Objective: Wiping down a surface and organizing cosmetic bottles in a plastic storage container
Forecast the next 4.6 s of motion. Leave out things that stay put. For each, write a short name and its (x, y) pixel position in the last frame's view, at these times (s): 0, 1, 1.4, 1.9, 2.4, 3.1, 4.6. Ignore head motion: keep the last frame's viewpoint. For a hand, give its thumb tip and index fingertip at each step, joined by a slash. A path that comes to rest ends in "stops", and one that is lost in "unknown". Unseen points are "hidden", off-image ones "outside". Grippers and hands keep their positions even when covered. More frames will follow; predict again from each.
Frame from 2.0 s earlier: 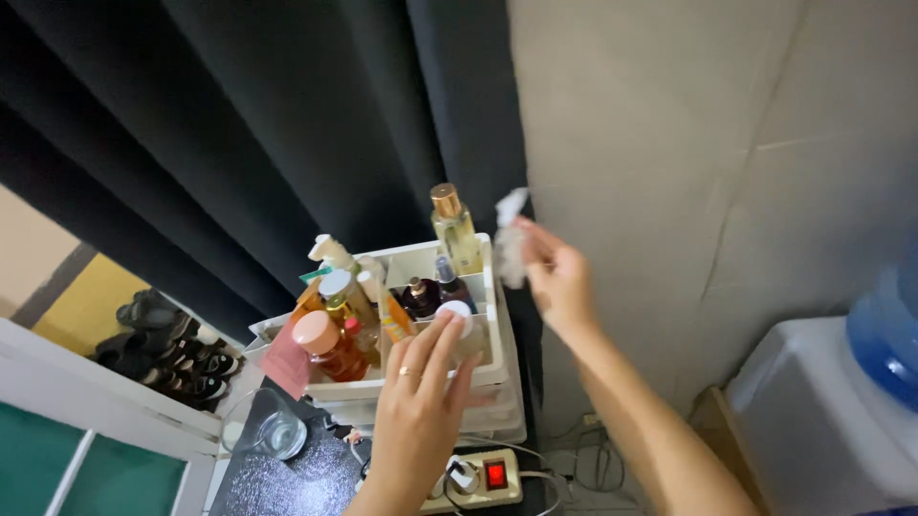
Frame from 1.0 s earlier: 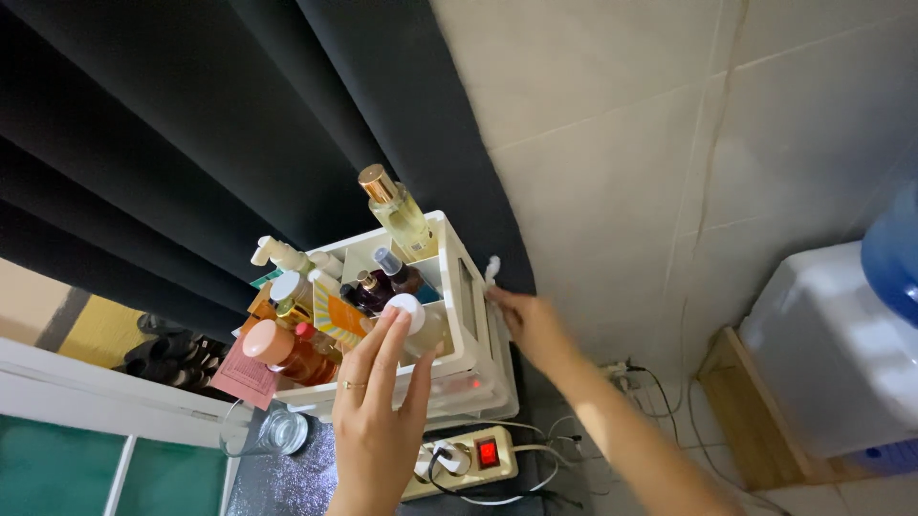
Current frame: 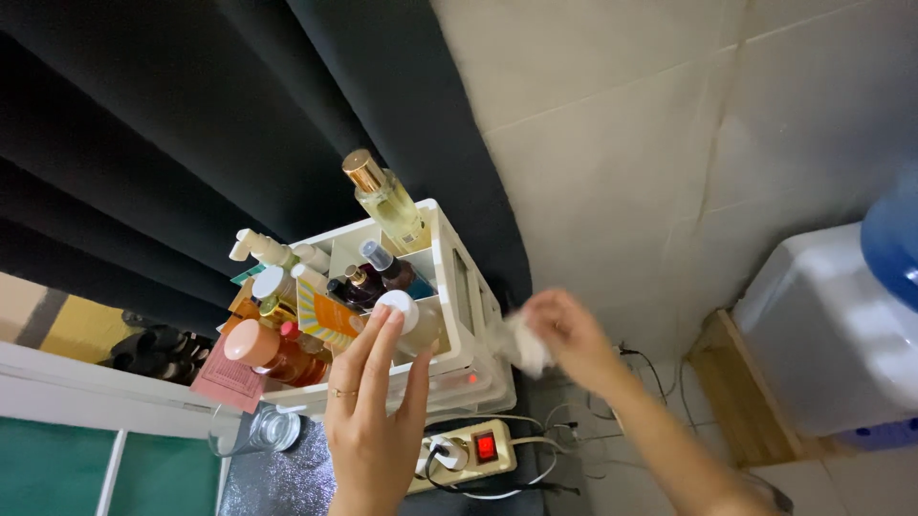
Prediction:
white cleaning wipe: (521, 343) (505, 313) (520, 222) (482, 237) (509, 311) (517, 310) (524, 448)
left hand: (422, 350)/(397, 318) (423, 350)/(394, 320) (449, 368)/(397, 320) (454, 377)/(395, 321) (448, 375)/(393, 325) (462, 375)/(398, 324) outside/(372, 464)
right hand: (530, 323)/(520, 313) (497, 348)/(484, 320) (543, 212)/(547, 199) (468, 267)/(463, 229) (496, 332)/(490, 305) (533, 348)/(495, 320) (530, 442)/(524, 405)

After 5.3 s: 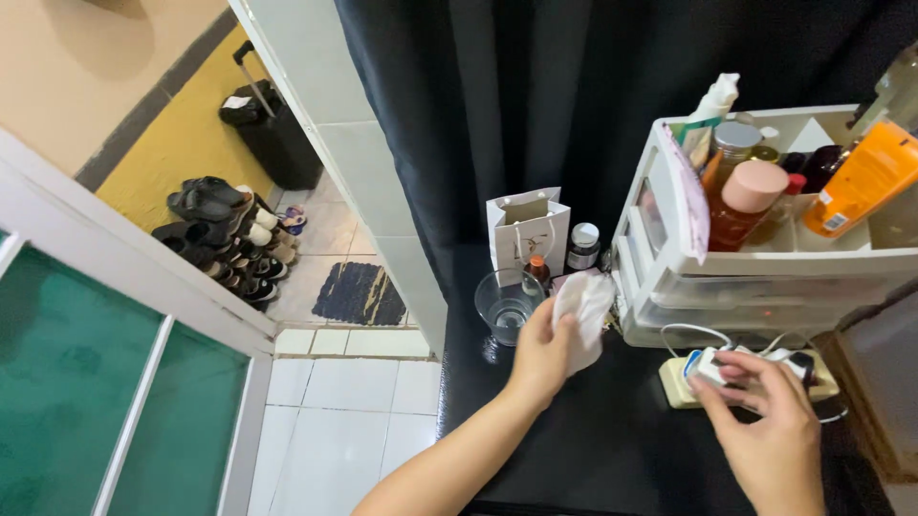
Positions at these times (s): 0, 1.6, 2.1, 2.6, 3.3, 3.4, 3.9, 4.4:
white cleaning wipe: (584, 312) (632, 243) (629, 196) (626, 261) (669, 191) (674, 204) (636, 124) (638, 148)
left hand: (569, 318)/(576, 296) (624, 289)/(646, 272) (625, 235)/(641, 209) (616, 242)/(629, 244) (689, 247)/(703, 218) (699, 273)/(700, 244) (648, 148)/(655, 133) (651, 186)/(662, 168)
right hand: (697, 382)/(719, 357) outside/(907, 241) outside/(913, 228) (810, 279)/(864, 217) (805, 273)/(864, 223) (807, 273)/(868, 226) (803, 268)/(889, 220) (803, 268)/(863, 218)

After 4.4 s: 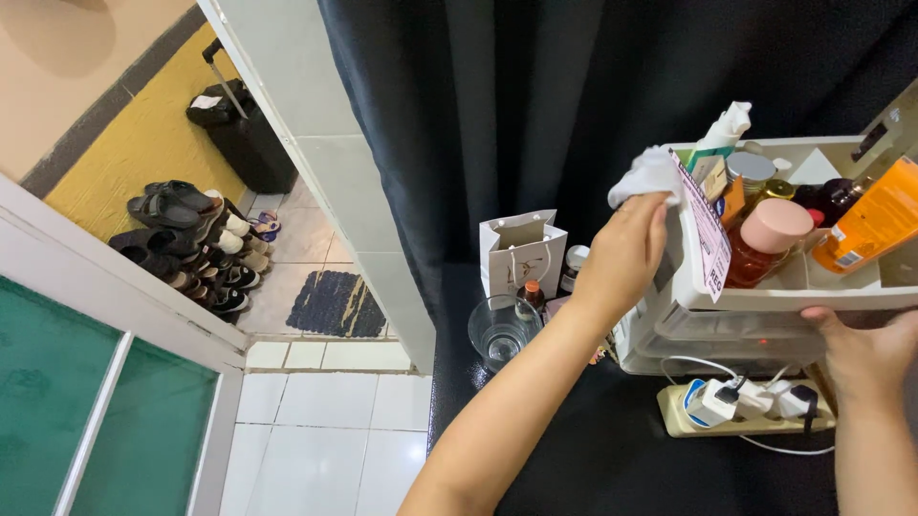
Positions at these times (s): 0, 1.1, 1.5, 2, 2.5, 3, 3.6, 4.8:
white cleaning wipe: (647, 176) (567, 217) (615, 271) (616, 273) (621, 266) (615, 301) (600, 264) (606, 288)
left hand: (662, 217)/(671, 198) (580, 243)/(582, 217) (653, 297)/(630, 271) (664, 309)/(649, 284) (656, 295)/(655, 273) (594, 320)/(604, 311) (615, 313)/(638, 281) (600, 349)/(617, 308)
right hand: (811, 302)/(869, 253) (809, 298)/(865, 256) (805, 297)/(851, 267) (796, 353)/(832, 301) (858, 299)/(836, 265) (785, 336)/(838, 297) (789, 334)/(845, 294) (790, 336)/(893, 292)

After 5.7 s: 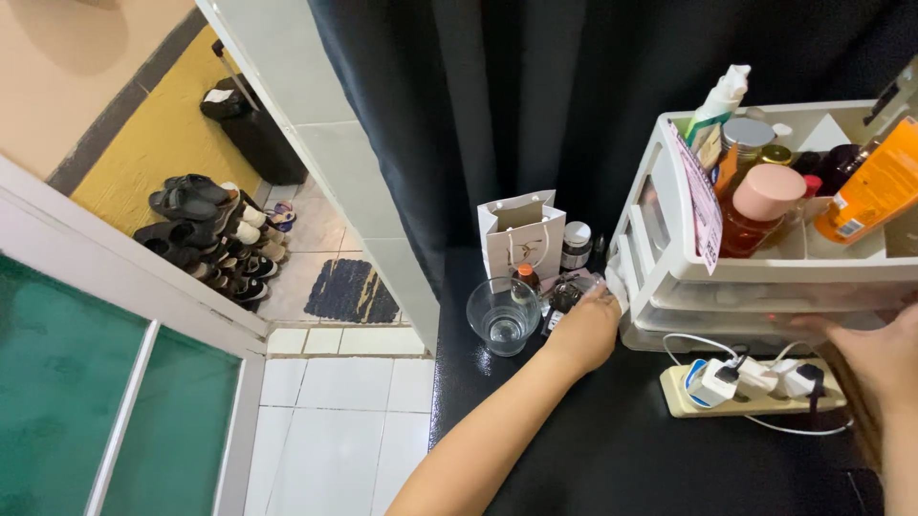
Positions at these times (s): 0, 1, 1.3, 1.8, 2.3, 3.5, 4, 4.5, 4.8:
white cleaning wipe: (614, 284) (605, 310) (618, 268) (624, 292) (587, 170) (638, 142) (644, 156) (629, 130) (632, 168)
pink paper slip: (699, 199) (699, 199) (699, 199) (699, 199) (699, 199) (699, 199) (801, 217) (841, 196) (763, 200)
left hand: (600, 327)/(618, 307) (598, 338)/(613, 341) (631, 334)/(658, 288) (637, 345)/(654, 321) (619, 192)/(619, 173) (675, 178)/(661, 207) (689, 208)/(667, 220) (648, 147)/(645, 200) (653, 185)/(656, 239)
right hand: (795, 314)/(871, 264) (793, 312)/(906, 257) (790, 311)/(913, 255) (790, 310)/(879, 257) (862, 280)/(887, 243) (810, 338)/(881, 271) (822, 284)/(856, 282) (851, 272)/(905, 265) (789, 255)/(830, 258)

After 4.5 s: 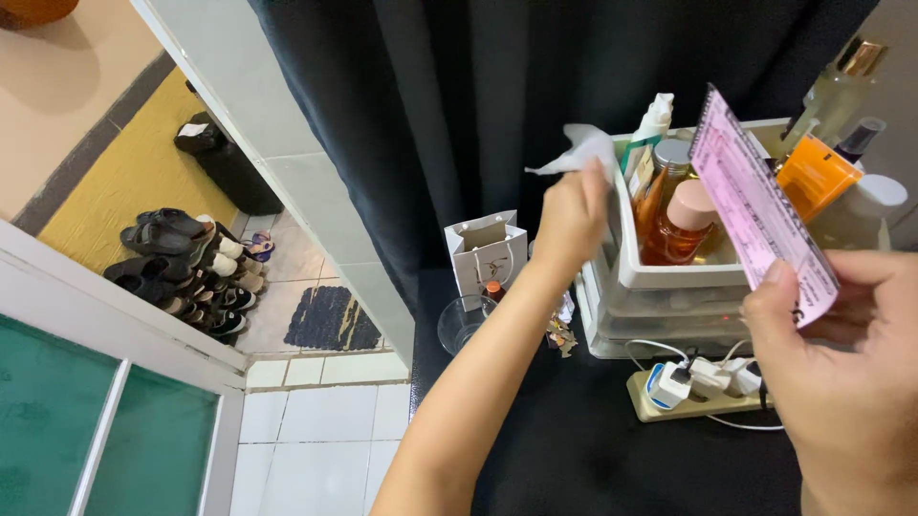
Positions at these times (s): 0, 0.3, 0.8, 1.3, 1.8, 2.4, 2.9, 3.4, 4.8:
white cleaning wipe: (579, 152) (584, 186) (611, 278) (538, 353) (491, 358) (511, 420) (540, 388) (593, 384) (643, 366)
pink paper slip: (757, 205) (693, 210) (695, 218) (655, 205) (629, 196) (637, 217) stops
cream power strip with plugs: (706, 387) (706, 387) (706, 387) (706, 387) (706, 387) (706, 387) (706, 387) (771, 402) outside
left hand: (596, 167)/(600, 215) (603, 201)/(612, 251) (618, 319)/(609, 333) (497, 340)/(507, 390) (452, 351)/(457, 397) (558, 491)/(547, 423) (583, 463)/(577, 391) (633, 460)/(629, 388) (645, 390)/(643, 384)
right hand: (773, 272)/(815, 263) (720, 259)/(753, 261) (719, 265)/(751, 264) (673, 257)/(687, 254) (640, 234)/(655, 232) (798, 356)/(824, 330) (747, 427)/(758, 353) (801, 429)/(789, 364) outside/(904, 396)

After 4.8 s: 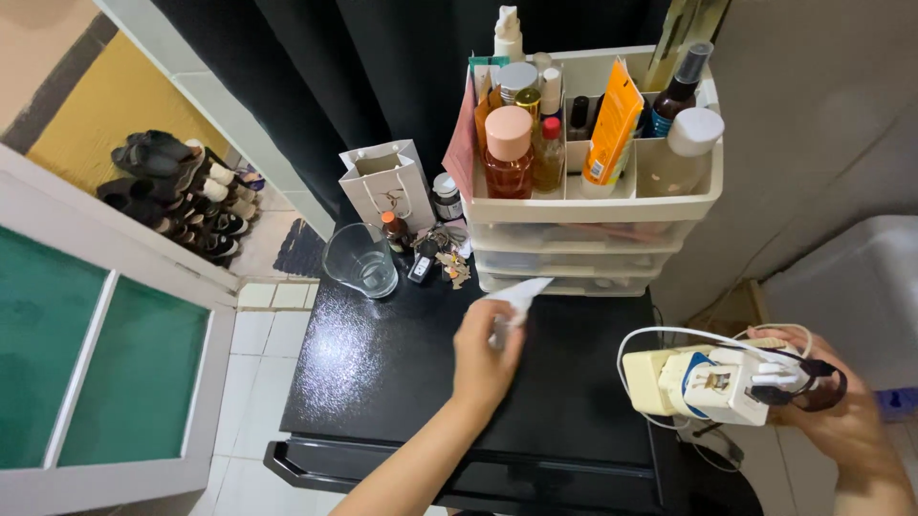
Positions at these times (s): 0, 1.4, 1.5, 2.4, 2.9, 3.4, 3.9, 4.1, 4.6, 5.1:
white cleaning wipe: (514, 302) (515, 316) (529, 317) (523, 282) (535, 291) (540, 291) (572, 283) (536, 312) (536, 264) (546, 259)
cream power strip with plugs: (713, 381) (711, 376) (707, 376) (707, 363) stops
left hand: (513, 324)/(510, 318) (545, 324)/(546, 300) (561, 326)/(564, 299) (528, 306)/(541, 283) (554, 310)/(550, 282) (545, 311)/(541, 299) (562, 293)/(574, 292) (519, 298)/(530, 295) (546, 280)/(553, 252) (562, 284)/(568, 255)
right hand: (752, 384)/(752, 348) (773, 355)/(751, 326) (759, 359)/(749, 324) (750, 364)/(752, 315) (756, 369)/(756, 319) (770, 354)/(760, 316) (765, 366)/(759, 318) (787, 376)/(762, 319) (762, 371)/(761, 320) (763, 373)/(772, 318)

